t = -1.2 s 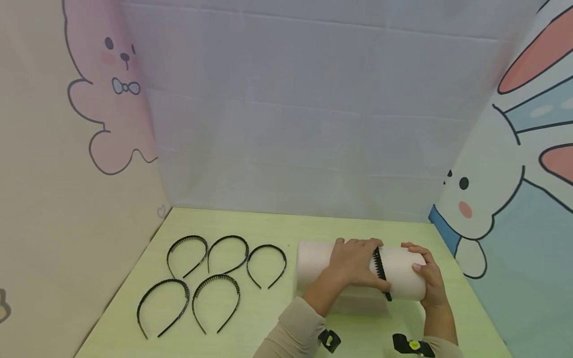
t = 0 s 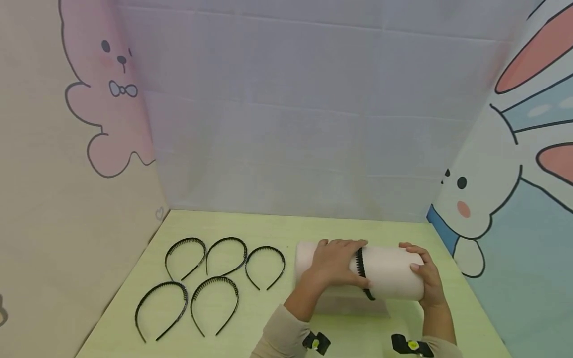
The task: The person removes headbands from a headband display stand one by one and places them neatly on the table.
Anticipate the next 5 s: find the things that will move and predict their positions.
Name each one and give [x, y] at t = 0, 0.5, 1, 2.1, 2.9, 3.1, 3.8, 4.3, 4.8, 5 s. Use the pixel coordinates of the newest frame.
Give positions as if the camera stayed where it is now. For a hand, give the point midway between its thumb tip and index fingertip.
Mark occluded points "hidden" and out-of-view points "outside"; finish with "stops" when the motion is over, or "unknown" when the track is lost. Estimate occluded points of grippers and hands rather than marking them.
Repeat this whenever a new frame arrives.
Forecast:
black toothed headband: [362, 271] [353, 269] [345, 268] [327, 267] [323, 268] [320, 267] [312, 267] stops
left hand: [367, 262] [358, 261] [351, 260] [332, 257] [327, 263] [325, 264] [317, 262] stops

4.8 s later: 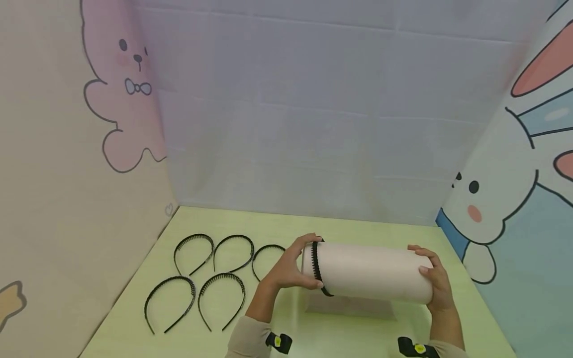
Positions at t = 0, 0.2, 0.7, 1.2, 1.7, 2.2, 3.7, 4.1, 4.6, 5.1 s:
black toothed headband: [317, 266] [316, 266] [309, 265] [305, 265] [300, 265] [294, 268] [268, 300] [267, 305] [269, 309] [269, 313]
left hand: [319, 260] [320, 263] [314, 260] [308, 259] [305, 258] [297, 261] [279, 280] [276, 284] [276, 288] [277, 294]

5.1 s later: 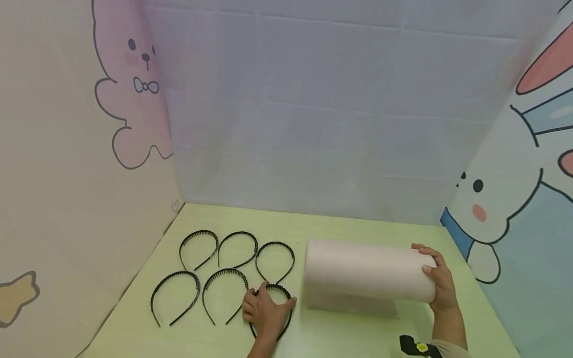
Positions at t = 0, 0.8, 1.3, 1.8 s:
black toothed headband: [271, 308] [273, 299] [272, 294] [272, 294]
left hand: [279, 290] [281, 280] [280, 275] [281, 274]

